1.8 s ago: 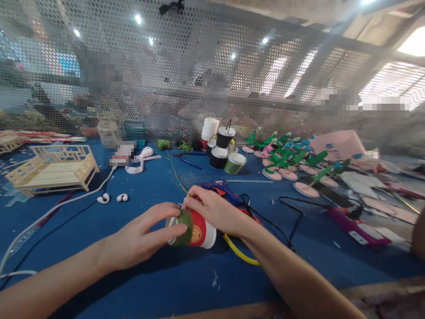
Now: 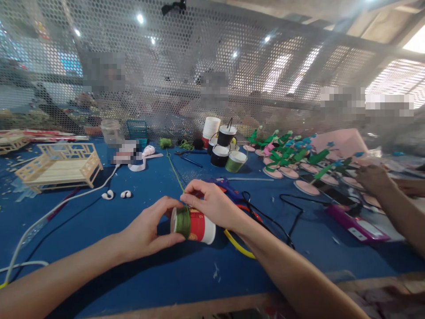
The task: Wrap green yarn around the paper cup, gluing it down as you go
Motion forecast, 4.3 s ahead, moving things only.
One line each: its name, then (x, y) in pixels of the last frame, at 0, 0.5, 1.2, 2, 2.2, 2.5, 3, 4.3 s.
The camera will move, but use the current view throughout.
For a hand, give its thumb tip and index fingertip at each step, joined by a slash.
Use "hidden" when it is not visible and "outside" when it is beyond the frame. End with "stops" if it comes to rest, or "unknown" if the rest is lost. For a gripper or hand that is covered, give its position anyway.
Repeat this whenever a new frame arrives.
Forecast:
red and white paper cup: (193, 225) (193, 225) (188, 212) (179, 203) (180, 203) (180, 204) (180, 204) (177, 200)
blue hot glue gun: (224, 186) (223, 182) (222, 180) (217, 187) (217, 188) (216, 190) (217, 192) (216, 195)
green yarn strand: (179, 183) (178, 187) (172, 179) (171, 173) stops
left hand: (181, 234)/(183, 211) (180, 235)/(187, 212) (175, 223)/(181, 202) (169, 210)/(175, 193) (168, 209)/(175, 194) (169, 211)/(176, 194) (170, 212)/(175, 193) (171, 210)/(173, 191)
right hand: (180, 196)/(187, 202) (197, 175)/(200, 184) (226, 188)/(222, 183) (211, 199)/(216, 202) (210, 199)/(216, 202) (211, 200)/(218, 205) (210, 202)/(217, 206) (211, 206)/(215, 209)

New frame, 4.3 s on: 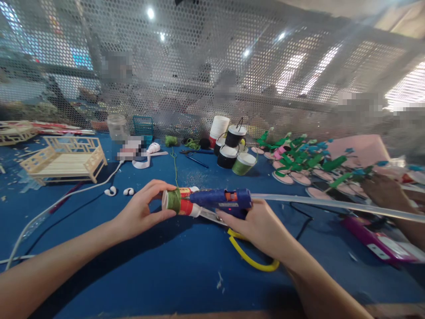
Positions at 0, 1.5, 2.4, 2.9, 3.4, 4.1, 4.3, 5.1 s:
red and white paper cup: (181, 201) (180, 200) (185, 208) (186, 208) (186, 209) (187, 207) (189, 209) (193, 220)
blue hot glue gun: (224, 198) (223, 203) (225, 196) (226, 196) (225, 196) (234, 171) (228, 176) (236, 190)
green yarn strand: (176, 172) (176, 172) (176, 174) (176, 174) (176, 175) (175, 175) (175, 175) (182, 179)
left hand: (174, 210)/(178, 191) (175, 206)/(174, 189) (173, 218)/(181, 200) (173, 217)/(182, 202) (173, 217)/(182, 204) (174, 218)/(182, 205) (175, 221)/(183, 208) (177, 231)/(188, 221)
right hand: (217, 210)/(221, 213) (216, 212)/(213, 208) (219, 206)/(220, 209) (218, 207)/(218, 208) (218, 206)/(219, 208) (228, 177)/(233, 186) (224, 179)/(232, 188) (179, 191)/(184, 197)

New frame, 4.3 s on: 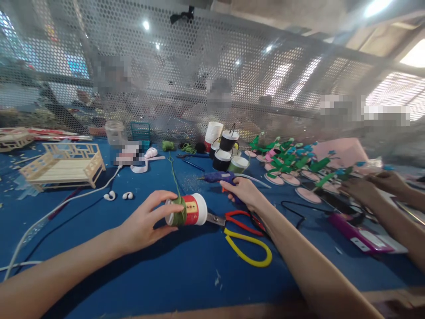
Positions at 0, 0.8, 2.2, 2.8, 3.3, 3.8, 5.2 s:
red and white paper cup: (187, 210) (192, 221) (197, 230) (198, 230) (192, 222) (193, 223) (195, 229)
blue hot glue gun: (223, 179) (229, 190) stops
green yarn strand: (174, 178) (181, 182) stops
left hand: (175, 222)/(182, 209) (177, 231)/(187, 222) (180, 243)/(190, 226) (176, 233)/(191, 235) (185, 230)/(184, 207) (184, 232)/(185, 207) (184, 237)/(194, 216)
right hand: (220, 181)/(228, 190) (178, 193)/(182, 199) (184, 194)/(191, 201) (183, 201)/(191, 208) (185, 197)/(191, 204) (184, 195)/(192, 203) (182, 201)/(190, 207)

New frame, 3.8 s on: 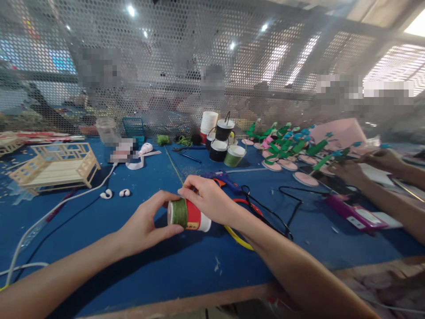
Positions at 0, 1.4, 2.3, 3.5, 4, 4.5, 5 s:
red and white paper cup: (189, 215) (192, 221) (182, 200) (185, 211) (189, 219) (185, 208) (183, 205)
blue hot glue gun: (222, 182) (222, 182) (222, 182) (222, 182) (222, 182) (220, 177) (217, 164)
green yarn strand: (178, 175) (177, 178) (173, 170) (169, 176) (168, 177) (169, 175) (168, 173)
left hand: (181, 225)/(181, 201) (181, 230)/(190, 209) (174, 204)/(175, 190) (176, 221)/(180, 197) (180, 228)/(186, 204) (172, 216)/(179, 198) (171, 214)/(176, 195)
right hand: (179, 189)/(188, 196) (178, 194)/(186, 200) (179, 197)/(179, 180) (185, 206)/(173, 193) (185, 194)/(172, 193) (229, 176)/(225, 173) (221, 178)/(220, 174)

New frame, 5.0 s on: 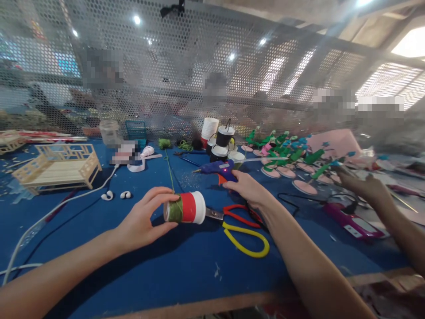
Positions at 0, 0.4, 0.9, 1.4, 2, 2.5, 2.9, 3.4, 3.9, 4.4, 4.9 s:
red and white paper cup: (185, 208) (182, 204) (181, 203) (181, 204) (177, 199) (177, 199) (178, 201) (183, 205) (184, 206) (182, 205) (179, 202)
blue hot glue gun: (219, 169) (220, 180) (216, 188) (216, 190) (216, 193) (215, 196) (218, 193) (218, 190) (217, 190) (219, 191) (218, 193)
left hand: (172, 217)/(179, 198) (169, 211)/(177, 197) (169, 208)/(176, 196) (170, 209)/(177, 194) (170, 208)/(174, 191) (171, 209)/(173, 190) (171, 210)/(175, 193) (171, 212)/(179, 201) (171, 212)/(180, 204) (170, 211)/(180, 202) (172, 211)/(176, 193)
right hand: (222, 183)/(221, 179) (211, 193)/(216, 197) (210, 201)/(223, 209) (210, 202)/(216, 208) (209, 205)/(210, 208) (210, 207)/(209, 208) (210, 204)/(210, 207) (212, 201)/(215, 207) (213, 200)/(215, 206) (213, 201)/(214, 205) (213, 203)/(215, 209)

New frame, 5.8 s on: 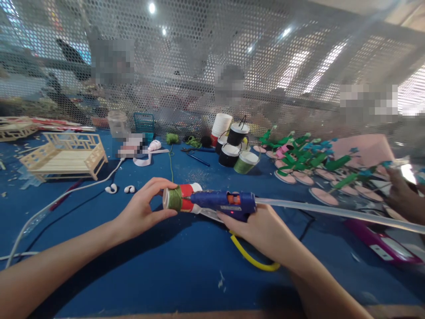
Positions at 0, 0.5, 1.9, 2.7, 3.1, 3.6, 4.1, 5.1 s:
red and white paper cup: (182, 198) (182, 197) (188, 207) (188, 205) (190, 211) (192, 214) (193, 217) (198, 226)
blue hot glue gun: (227, 202) (227, 203) (224, 194) (226, 177) (233, 183) stops
green yarn strand: (171, 167) (171, 167) (178, 171) (176, 169) (177, 174) (175, 177) (177, 178) (195, 188)
left hand: (175, 209)/(178, 188) (175, 208)/(178, 187) (175, 213)/(185, 206) (174, 213)/(184, 205) (175, 217)/(187, 209) (176, 219)/(191, 214) (173, 220)/(191, 218) (184, 238)/(193, 209)
right hand: (219, 210)/(220, 213) (219, 212)/(220, 216) (215, 201)/(214, 203) (224, 180)/(230, 189) (188, 177)/(191, 194) (183, 182)/(184, 196) (179, 202)/(185, 199) (195, 182)/(197, 180)

